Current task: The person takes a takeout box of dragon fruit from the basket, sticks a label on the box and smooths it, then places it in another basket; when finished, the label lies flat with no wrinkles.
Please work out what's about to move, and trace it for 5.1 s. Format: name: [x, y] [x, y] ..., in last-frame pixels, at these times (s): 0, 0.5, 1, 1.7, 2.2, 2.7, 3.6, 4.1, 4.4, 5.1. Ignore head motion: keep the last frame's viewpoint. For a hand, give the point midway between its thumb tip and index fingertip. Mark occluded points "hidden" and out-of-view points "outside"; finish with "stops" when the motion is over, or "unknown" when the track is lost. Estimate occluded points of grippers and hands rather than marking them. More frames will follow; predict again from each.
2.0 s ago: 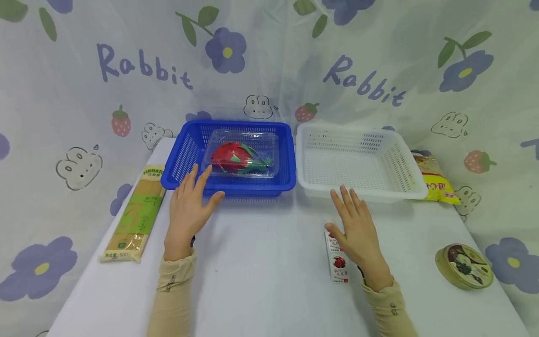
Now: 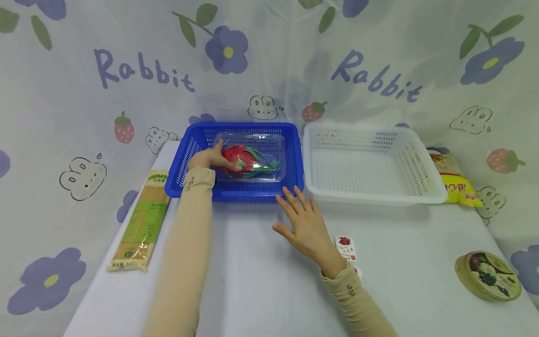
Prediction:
clear plastic box of dragon fruit: [249, 157] [251, 157] [255, 150] [253, 151] [252, 150] [250, 154] [238, 152] [243, 163] [251, 176] [272, 208]
left hand: [223, 152] [225, 155] [232, 147] [227, 146] [225, 140] [222, 142] [206, 150] [211, 171] [217, 185] [236, 228]
right hand: [270, 211] [272, 211] [270, 210] [269, 209] [268, 205] [269, 201] [271, 201] [280, 196] [310, 186] [328, 202]

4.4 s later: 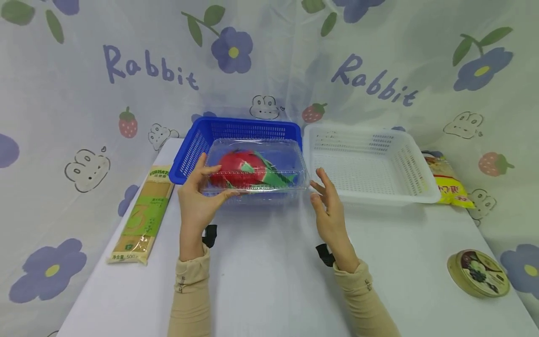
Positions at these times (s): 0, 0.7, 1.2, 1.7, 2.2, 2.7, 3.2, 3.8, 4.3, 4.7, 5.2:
clear plastic box of dragon fruit: [254, 170] [274, 202] [289, 217] [291, 236] [289, 243] stops
left hand: [221, 179] [239, 220] [242, 218] [248, 237] [251, 244] [251, 246] [260, 251] stops
right hand: [310, 181] [329, 196] [339, 212] [333, 236] [328, 242] [322, 244] [320, 246] [325, 253] [356, 239] [355, 240] [347, 247]

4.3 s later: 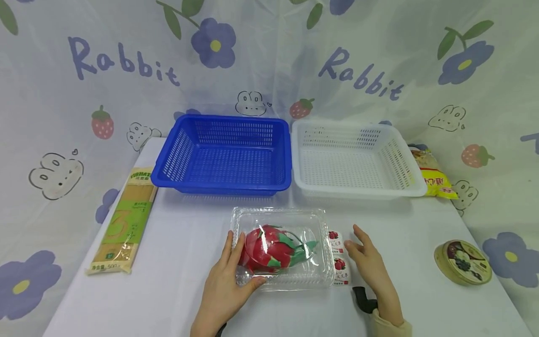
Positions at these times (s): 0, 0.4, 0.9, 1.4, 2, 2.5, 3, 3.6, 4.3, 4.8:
dragon fruit label sticker: [335, 242] [335, 242] [336, 242] [347, 230] [330, 223] [298, 239] [300, 243] [298, 253] [298, 253] [301, 261]
white backing strip with a spare label: [338, 257] [338, 257] [339, 257] [347, 245] [331, 241] [303, 256] [305, 262] [304, 268] [305, 272] [303, 275]
left hand: [249, 258] [249, 258] [252, 258] [247, 253] [263, 250] [298, 265] [296, 266] [294, 269] [294, 275] [291, 274]
right hand: [347, 236] [346, 237] [338, 245] [351, 235] [334, 234] [305, 245] [302, 250] [301, 252] [300, 256] [297, 257]

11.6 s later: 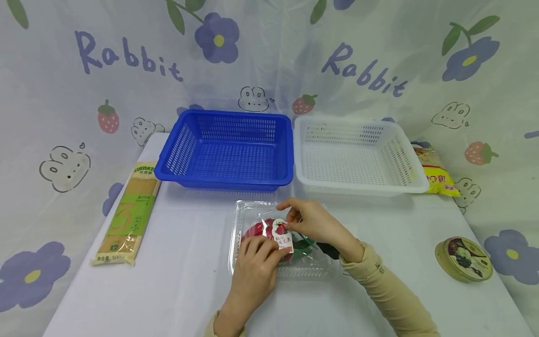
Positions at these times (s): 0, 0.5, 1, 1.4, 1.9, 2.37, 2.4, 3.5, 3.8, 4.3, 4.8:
clear plastic box of dragon fruit: [280, 240] [280, 240] [280, 240] [280, 240] [280, 240] [282, 242] [282, 242] [286, 243] [295, 240] [320, 210] [350, 178]
dragon fruit label sticker: [282, 235] [282, 238] [282, 239] [281, 239] [281, 236] [282, 238] [282, 237] [285, 237] [294, 235] [319, 203] [349, 168]
left hand: [275, 254] [269, 244] [270, 239] [271, 235] [270, 233] [256, 239] [255, 240] [255, 265] [263, 266] [289, 238] [319, 199]
right hand: [276, 222] [278, 236] [279, 254] [278, 239] [289, 234] [308, 237] [309, 238] [306, 260] [318, 259] [348, 233] [379, 196]

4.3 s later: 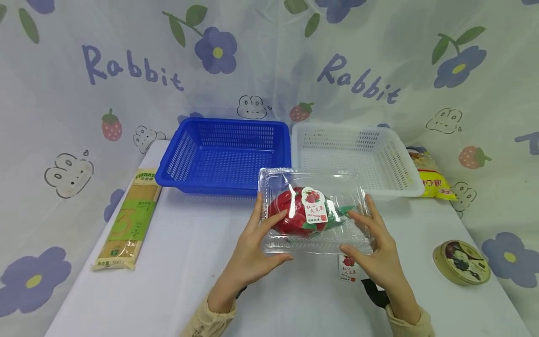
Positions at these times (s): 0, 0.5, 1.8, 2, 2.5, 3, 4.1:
clear plastic box of dragon fruit: [315, 211] [344, 180] [357, 156] [357, 155] [363, 154] [362, 156] [357, 162]
dragon fruit label sticker: [314, 205] [343, 171] hidden hidden hidden hidden [364, 155]
left hand: [285, 239] [315, 201] [340, 145] [342, 144] [349, 142] [342, 144] [333, 161]
right hand: [343, 234] [373, 198] [382, 178] [375, 183] [351, 192] [366, 194] [365, 194]

